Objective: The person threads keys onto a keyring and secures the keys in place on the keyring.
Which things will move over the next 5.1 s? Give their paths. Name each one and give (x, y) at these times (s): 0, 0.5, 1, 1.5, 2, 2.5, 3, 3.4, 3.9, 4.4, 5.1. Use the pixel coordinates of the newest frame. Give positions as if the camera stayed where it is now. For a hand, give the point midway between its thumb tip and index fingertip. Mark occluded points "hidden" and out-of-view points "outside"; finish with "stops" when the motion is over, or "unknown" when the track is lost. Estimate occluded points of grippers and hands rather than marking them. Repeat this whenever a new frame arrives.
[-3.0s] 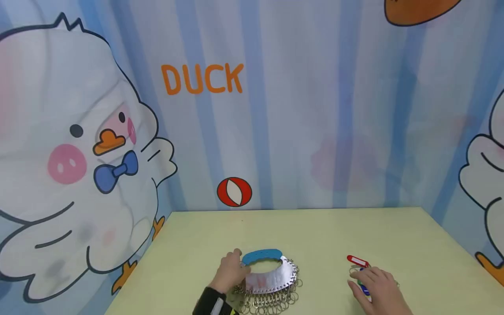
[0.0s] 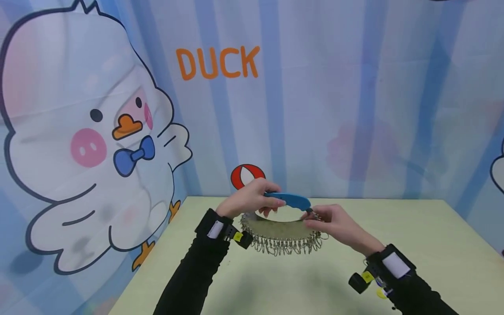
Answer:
metal key organizer plate with blue handle and rings: (281, 228) (281, 227) (282, 227) (283, 226) (283, 227) (284, 227) (285, 226) (285, 226) (285, 225) (285, 226) (294, 250)
left hand: (279, 203) (276, 201) (278, 200) (278, 199) (277, 200) (279, 199) (279, 198) (279, 197) (280, 197) (279, 198) (288, 222)
right hand: (299, 216) (309, 211) (314, 210) (316, 208) (317, 208) (320, 206) (320, 207) (320, 207) (322, 205) (325, 205) (335, 210)

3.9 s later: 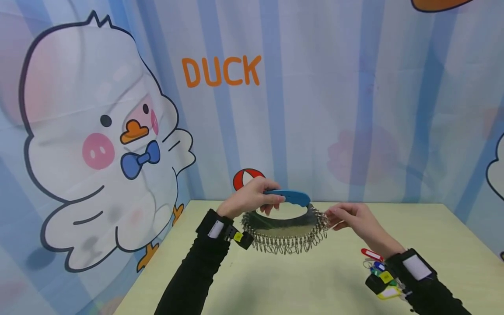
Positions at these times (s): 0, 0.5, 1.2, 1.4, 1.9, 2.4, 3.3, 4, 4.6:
metal key organizer plate with blue handle and rings: (284, 227) (285, 227) (293, 250) (296, 261) (290, 264) (282, 267) stops
key with blue tag: (377, 280) (377, 280) (377, 280) (377, 280) (377, 280) (377, 280) (377, 280) (371, 276) (352, 255)
left hand: (279, 199) (279, 200) (288, 224) (290, 231) (284, 231) (271, 232) (264, 245) (295, 249) (312, 262)
right hand: (321, 207) (324, 207) (334, 212) (336, 214) (339, 219) (341, 223) (359, 248) (358, 257) (346, 244)

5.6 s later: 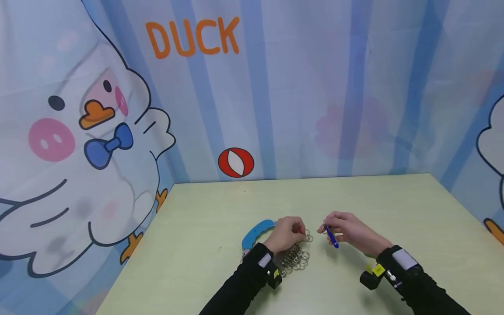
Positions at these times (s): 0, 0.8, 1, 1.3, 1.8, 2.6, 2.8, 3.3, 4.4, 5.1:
key with blue tag: (332, 237) (331, 238) (331, 240) (328, 244) (320, 247) (321, 244) (319, 244) (316, 244) (311, 237) (318, 246)
right hand: (318, 217) (319, 221) (320, 220) (317, 223) (308, 228) (307, 226) (305, 224) (302, 227) (306, 225) (296, 231)

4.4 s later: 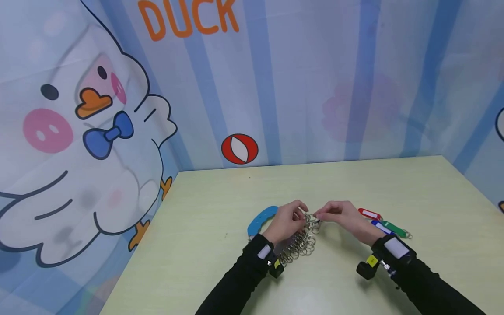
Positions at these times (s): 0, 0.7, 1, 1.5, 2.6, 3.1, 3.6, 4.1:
key with blue tag: (318, 224) (325, 233) hidden hidden hidden hidden hidden hidden
right hand: (312, 211) (302, 218) (302, 220) (302, 219) stops

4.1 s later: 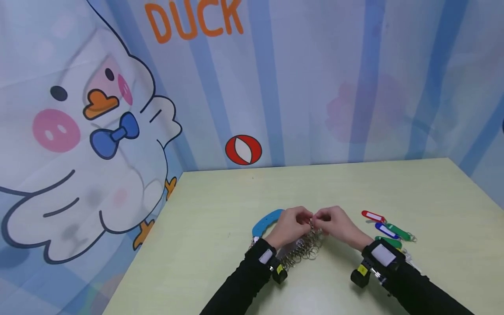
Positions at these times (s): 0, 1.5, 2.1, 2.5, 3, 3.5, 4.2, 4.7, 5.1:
key with blue tag: hidden (334, 234) (327, 236) (315, 239) (315, 240) (313, 237) (317, 233) (322, 236) (319, 232)
right hand: (307, 218) (316, 213) (310, 214) (311, 214) (312, 219) (311, 218) (315, 218) (321, 219) (316, 214)

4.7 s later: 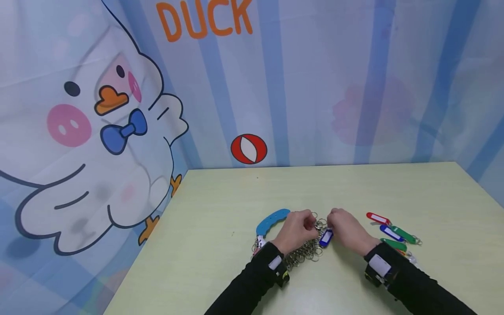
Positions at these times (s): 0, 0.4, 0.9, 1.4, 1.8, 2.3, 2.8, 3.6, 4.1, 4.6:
right hand: (326, 221) (321, 215) (312, 217) (311, 220) (311, 222) (309, 221) (310, 223) (310, 222) (310, 221) (311, 226)

